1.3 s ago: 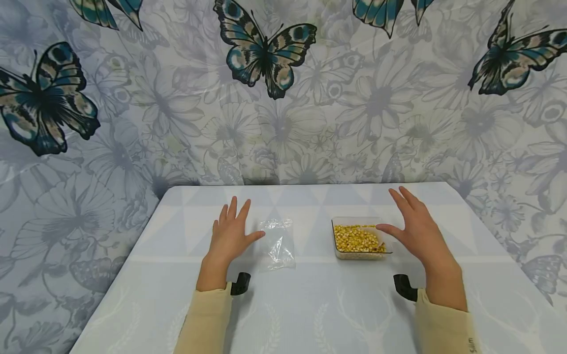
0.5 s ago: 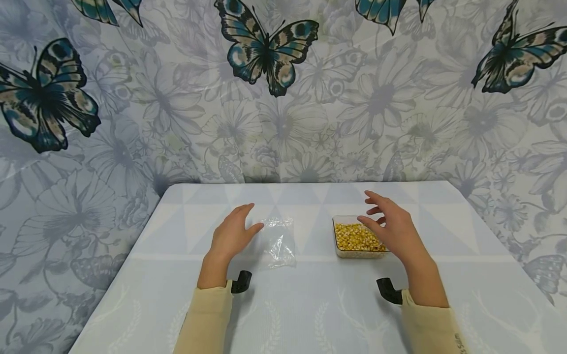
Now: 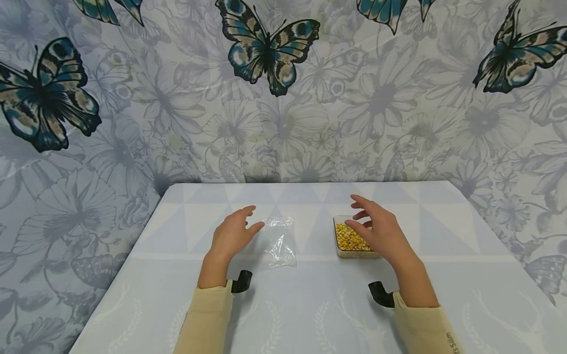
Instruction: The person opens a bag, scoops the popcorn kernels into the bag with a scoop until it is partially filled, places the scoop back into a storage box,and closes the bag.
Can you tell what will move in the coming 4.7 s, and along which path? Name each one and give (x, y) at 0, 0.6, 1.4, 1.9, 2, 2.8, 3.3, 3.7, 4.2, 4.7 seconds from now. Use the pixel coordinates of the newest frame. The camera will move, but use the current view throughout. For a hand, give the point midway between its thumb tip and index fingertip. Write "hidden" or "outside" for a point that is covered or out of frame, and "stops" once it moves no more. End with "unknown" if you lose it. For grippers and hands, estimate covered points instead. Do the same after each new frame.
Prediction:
left hand: (258, 216) (258, 217) (258, 226) (258, 232) (258, 234) (258, 240) (263, 238) (268, 239) stops
right hand: (350, 210) (333, 218) (305, 233) (298, 241) (297, 242) (296, 254) (294, 259) unknown

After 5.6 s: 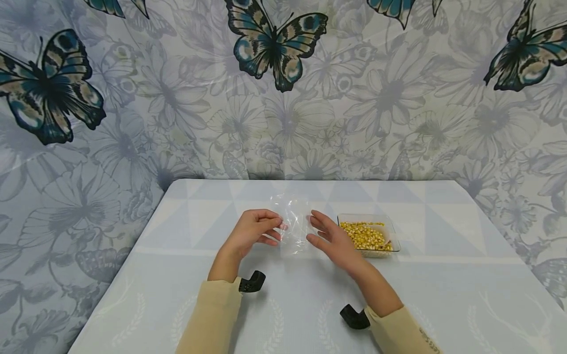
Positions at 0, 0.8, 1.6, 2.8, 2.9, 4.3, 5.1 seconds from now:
clear plastic zip bag: (294, 226) (315, 231) (318, 235) (316, 231) (316, 231) (316, 238) (314, 236)
left hand: (281, 222) (300, 232) (299, 226) (300, 209) (300, 210) (308, 219) (293, 206)
right hand: (308, 225) (329, 210) (333, 212) (337, 210) (338, 209) (328, 223) (330, 221)

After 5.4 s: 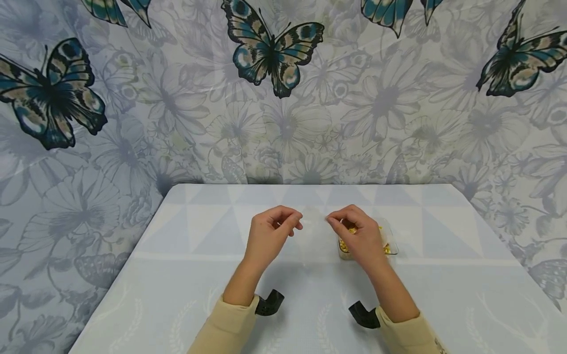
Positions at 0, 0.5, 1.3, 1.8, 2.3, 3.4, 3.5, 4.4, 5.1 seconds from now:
left hand: (301, 218) (314, 225) (314, 227) (316, 227) (316, 228) (313, 229) (313, 230) (304, 230) (308, 228)
right hand: (328, 221) (326, 222) (316, 229) (317, 230) (317, 233) (319, 232) (319, 232) (337, 218) (336, 217)

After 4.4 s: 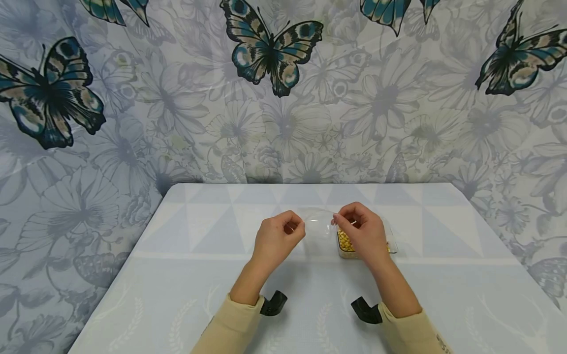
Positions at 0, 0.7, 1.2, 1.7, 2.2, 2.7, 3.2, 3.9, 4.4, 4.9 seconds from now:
left hand: (303, 230) (308, 228) (305, 218) (322, 231) (318, 233) (313, 229) (312, 227) (312, 227) (312, 227) (316, 232)
right hand: (337, 218) (335, 217) (331, 220) (324, 226) (323, 227) (321, 227) (322, 228) (324, 226) (321, 225) (315, 229)

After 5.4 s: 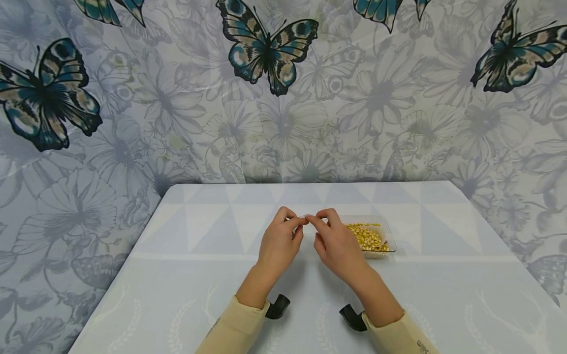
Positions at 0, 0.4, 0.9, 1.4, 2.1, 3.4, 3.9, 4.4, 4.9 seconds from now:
right hand: (312, 227) (317, 224) (318, 224) (317, 224) (317, 223) (330, 214) (351, 204) (367, 200) (384, 198)

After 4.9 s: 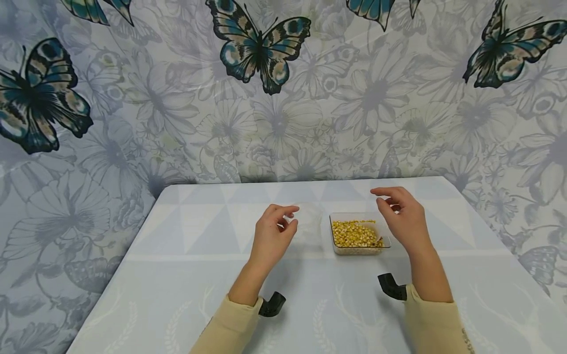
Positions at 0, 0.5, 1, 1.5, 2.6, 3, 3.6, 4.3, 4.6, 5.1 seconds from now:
clear plastic zip bag: (305, 226) (305, 226) (305, 226) (305, 227) (304, 226) (300, 224) (291, 221) (281, 218) (276, 217) (270, 216)
clear storage box of popcorn kernels: (357, 234) (357, 234) (357, 234) (357, 234) (356, 234) (353, 233) (339, 231) (324, 231) (319, 232) (311, 233)
left hand: (297, 217) (297, 217) (297, 216) (298, 217) (297, 216) (293, 215) (283, 210) (273, 206) (269, 205) (263, 203)
right hand: (377, 195) (382, 205) (384, 220) (385, 228) (385, 230) (381, 229) (366, 227) (350, 228) (345, 228) (337, 229)

